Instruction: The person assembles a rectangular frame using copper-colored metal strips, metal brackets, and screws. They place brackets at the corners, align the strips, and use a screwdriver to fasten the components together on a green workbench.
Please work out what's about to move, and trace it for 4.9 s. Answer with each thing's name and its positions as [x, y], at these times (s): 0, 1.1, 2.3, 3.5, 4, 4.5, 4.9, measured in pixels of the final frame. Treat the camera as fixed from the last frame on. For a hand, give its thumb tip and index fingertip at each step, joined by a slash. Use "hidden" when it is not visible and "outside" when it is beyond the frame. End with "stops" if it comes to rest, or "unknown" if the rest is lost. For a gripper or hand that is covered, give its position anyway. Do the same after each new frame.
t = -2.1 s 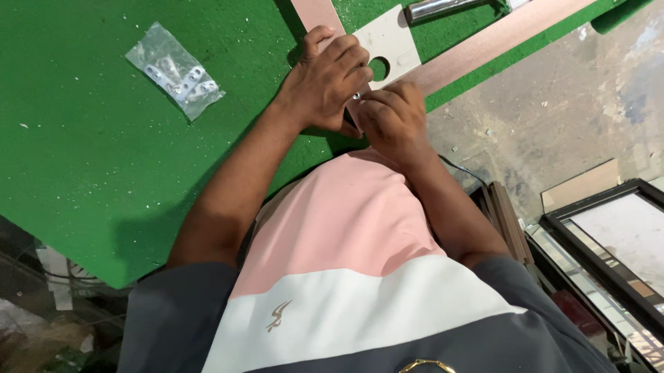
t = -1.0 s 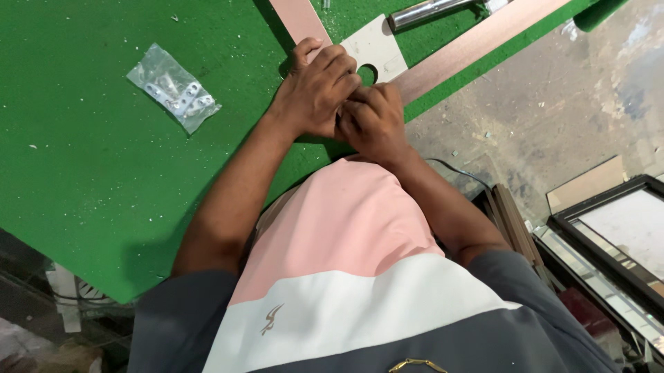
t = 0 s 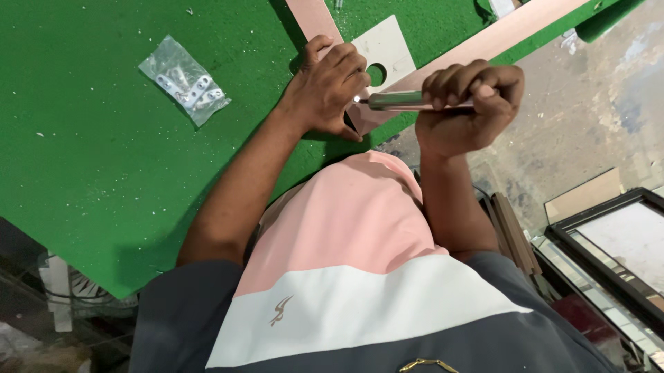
chrome tube-handled screwdriver: [420, 100] hidden [369, 107] [387, 94] [382, 88] [381, 88] [383, 106]
left hand: [356, 143]/[362, 83] [362, 130]/[363, 74] [360, 133]/[362, 69] [359, 125]/[364, 74] stops
right hand: [487, 88]/[484, 87] [354, 111]/[354, 108] [384, 99]/[377, 75] [392, 72]/[394, 61] [378, 57]/[410, 71] [384, 57]/[380, 41] [393, 75]/[393, 76]

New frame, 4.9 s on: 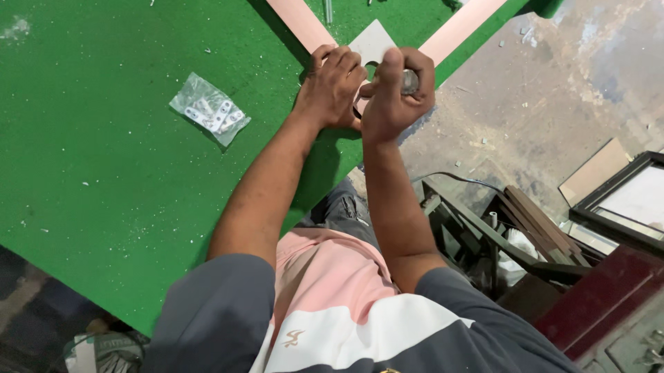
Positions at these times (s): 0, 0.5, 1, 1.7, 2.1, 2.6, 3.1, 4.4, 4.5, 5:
chrome tube-handled screwdriver: [390, 86] [388, 79] [384, 80] [387, 70] [393, 82] [392, 79] [389, 75] [391, 77] [384, 76] [394, 88]
right hand: [394, 54]/[393, 57] [387, 78]/[381, 82] [390, 89]/[395, 78] [392, 31]/[385, 41] [408, 50]/[402, 66] [401, 49]/[394, 64] [396, 41]/[393, 46] [404, 48]/[396, 60] [385, 48]/[382, 54] [411, 58]/[399, 70]

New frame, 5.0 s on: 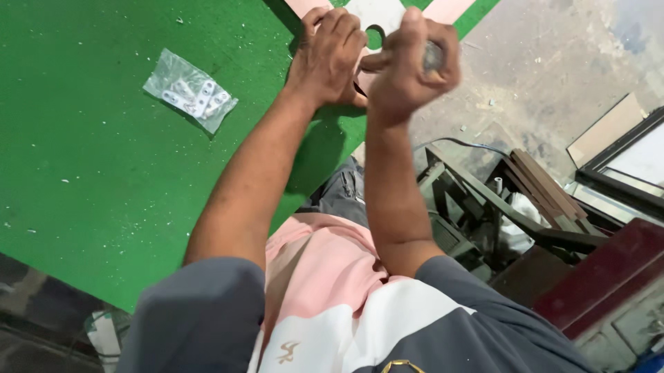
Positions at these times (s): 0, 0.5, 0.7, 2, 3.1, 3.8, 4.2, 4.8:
chrome tube-handled screwdriver: [399, 60] [391, 47] [403, 48] [402, 128] [399, 107] [441, 60] [445, 37] [439, 50]
left hand: [370, 103]/[362, 40] [365, 102]/[359, 36] [369, 105]/[364, 37] [367, 106]/[355, 40] [369, 116]/[348, 49] [363, 115]/[355, 45] [365, 116]/[354, 46] [369, 116]/[370, 66]
right hand: [419, 23]/[405, 38] [388, 4]/[385, 19] outside/[419, 23] [381, 103]/[384, 110] [374, 101]/[386, 109] [492, 36]/[469, 67] [426, 48]/[438, 60] [418, 66]/[438, 72]

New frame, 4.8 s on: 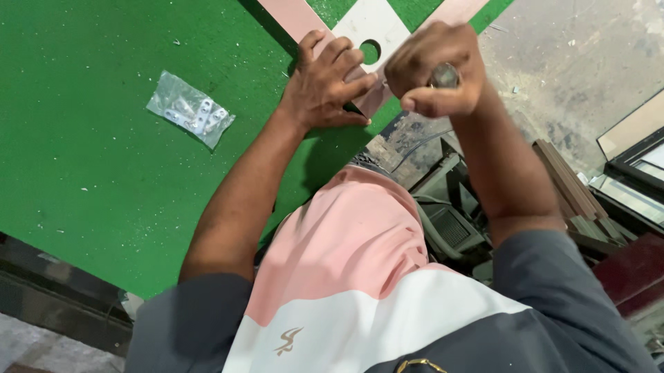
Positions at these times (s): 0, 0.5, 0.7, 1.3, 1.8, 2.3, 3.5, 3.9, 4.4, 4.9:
chrome tube-handled screwdriver: [425, 79] [424, 82] [422, 82] [425, 76] [424, 66] [441, 57] [426, 48] [413, 35] [422, 49] [442, 40]
left hand: [367, 124]/[368, 76] [363, 126]/[366, 85] [363, 126]/[368, 82] [366, 123]/[369, 77] [378, 141]/[370, 79] [414, 112]/[376, 80] [433, 33]/[408, 33] outside outside [435, 14]/[425, 3]
right hand: [403, 95]/[425, 100] [415, 70]/[413, 77] [401, 106]/[426, 110] [434, 44]/[424, 59] [443, 42]/[431, 44] [451, 42]/[430, 35] [429, 74]/[397, 75] [430, 71]/[432, 93] [451, 85]/[442, 59] [447, 63]/[434, 63]

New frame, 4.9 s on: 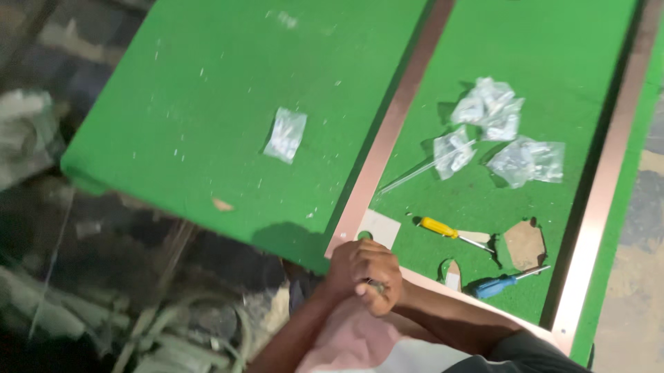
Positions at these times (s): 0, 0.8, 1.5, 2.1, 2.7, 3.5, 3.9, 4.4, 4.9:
chrome tube-handled screwdriver: [372, 281] [361, 258] [358, 268] [359, 282] [398, 247] [373, 232] [363, 237] [366, 236] [363, 243]
left hand: [384, 271]/[386, 262] [365, 250]/[368, 249] [368, 277]/[372, 272] [364, 278]/[374, 265] [338, 257]/[320, 230] [332, 257]/[327, 254] [331, 258]/[325, 255] [368, 249]/[350, 230] [363, 255]/[370, 242]
right hand: [362, 288]/[359, 280] [342, 259]/[349, 263] [337, 259]/[346, 259] [338, 279]/[350, 282] [415, 250]/[406, 247] [385, 218]/[384, 222] [368, 243]/[362, 242] [348, 256]/[347, 255] [341, 241]/[347, 242]

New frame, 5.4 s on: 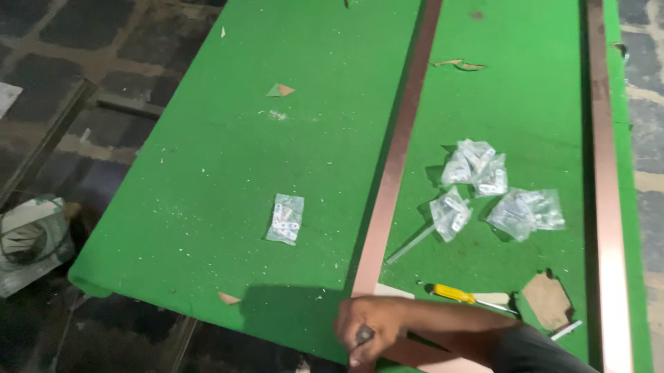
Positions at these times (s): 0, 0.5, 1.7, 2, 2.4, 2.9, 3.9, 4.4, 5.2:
chrome tube-handled screwdriver: [364, 335] [361, 324] outside outside outside outside outside outside outside
left hand: [383, 313]/[377, 304] [373, 313]/[370, 303] outside outside/[315, 362] [329, 330]/[371, 308] [328, 335]/[367, 304] [330, 337]/[380, 300] [329, 339]/[381, 302] outside/[348, 336]
right hand: [352, 366]/[371, 355] [347, 336]/[350, 329] outside outside outside [339, 342]/[338, 357] outside [380, 338]/[378, 342] outside

